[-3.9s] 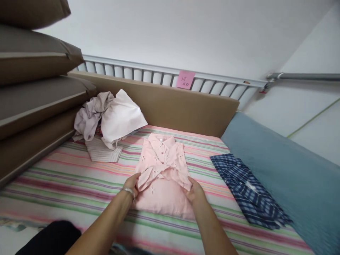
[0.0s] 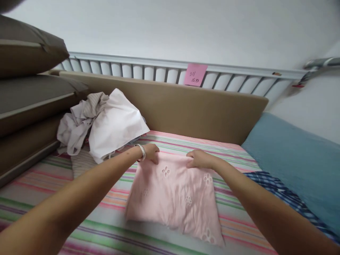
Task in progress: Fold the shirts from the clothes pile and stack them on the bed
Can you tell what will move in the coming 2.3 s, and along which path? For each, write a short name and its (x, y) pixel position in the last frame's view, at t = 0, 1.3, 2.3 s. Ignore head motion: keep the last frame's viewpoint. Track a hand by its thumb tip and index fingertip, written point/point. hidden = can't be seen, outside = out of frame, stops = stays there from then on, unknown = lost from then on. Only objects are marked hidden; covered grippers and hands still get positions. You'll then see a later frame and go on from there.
pink shirt: (174, 195) outside (170, 254)
left hand: (156, 163)/(155, 159) outside/(160, 222) (161, 215)/(157, 194)
right hand: (188, 166)/(190, 165) outside/(178, 232) (182, 228)/(184, 207)

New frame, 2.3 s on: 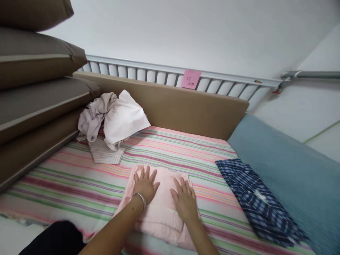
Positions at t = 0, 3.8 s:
pink shirt: (164, 204) (166, 216)
left hand: (159, 182)/(156, 170) (149, 213)/(146, 205)
right hand: (173, 190)/(175, 178) (203, 223)/(193, 215)

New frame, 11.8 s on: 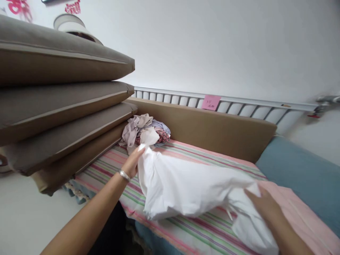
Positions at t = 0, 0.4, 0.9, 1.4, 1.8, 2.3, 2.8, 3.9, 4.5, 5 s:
white collared shirt: (194, 188) (202, 206) (201, 209) (197, 209) (197, 208) (197, 209) (197, 207) (198, 207) (198, 206) (189, 205)
left hand: (146, 150)/(148, 150) (161, 182)/(166, 181) (162, 205)/(165, 206) (160, 190)/(157, 179) (155, 183)/(154, 180) (159, 202)/(154, 206) (157, 197)/(156, 204) (163, 222)/(160, 221) (171, 220)/(168, 211) (147, 189)/(146, 191)

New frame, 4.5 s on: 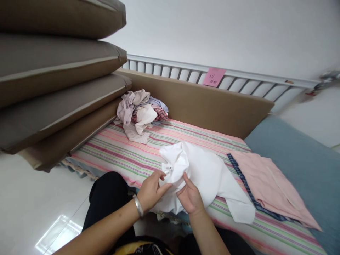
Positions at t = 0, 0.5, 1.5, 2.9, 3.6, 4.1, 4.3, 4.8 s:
white collared shirt: (197, 174) (186, 174) (210, 180) (289, 171) (283, 173) (271, 100) (229, 114) (195, 125)
left hand: (171, 186)/(168, 180) (146, 162)/(145, 164) (206, 182)/(205, 167) (194, 169)/(197, 164) (173, 12)/(170, 34) unknown

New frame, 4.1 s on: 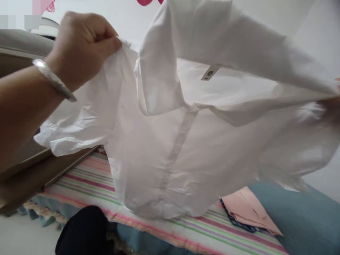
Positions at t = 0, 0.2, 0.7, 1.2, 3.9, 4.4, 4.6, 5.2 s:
white collared shirt: (186, 135) (178, 141) (168, 149) (177, 138) (169, 189) (165, 181) (166, 178) (167, 184)

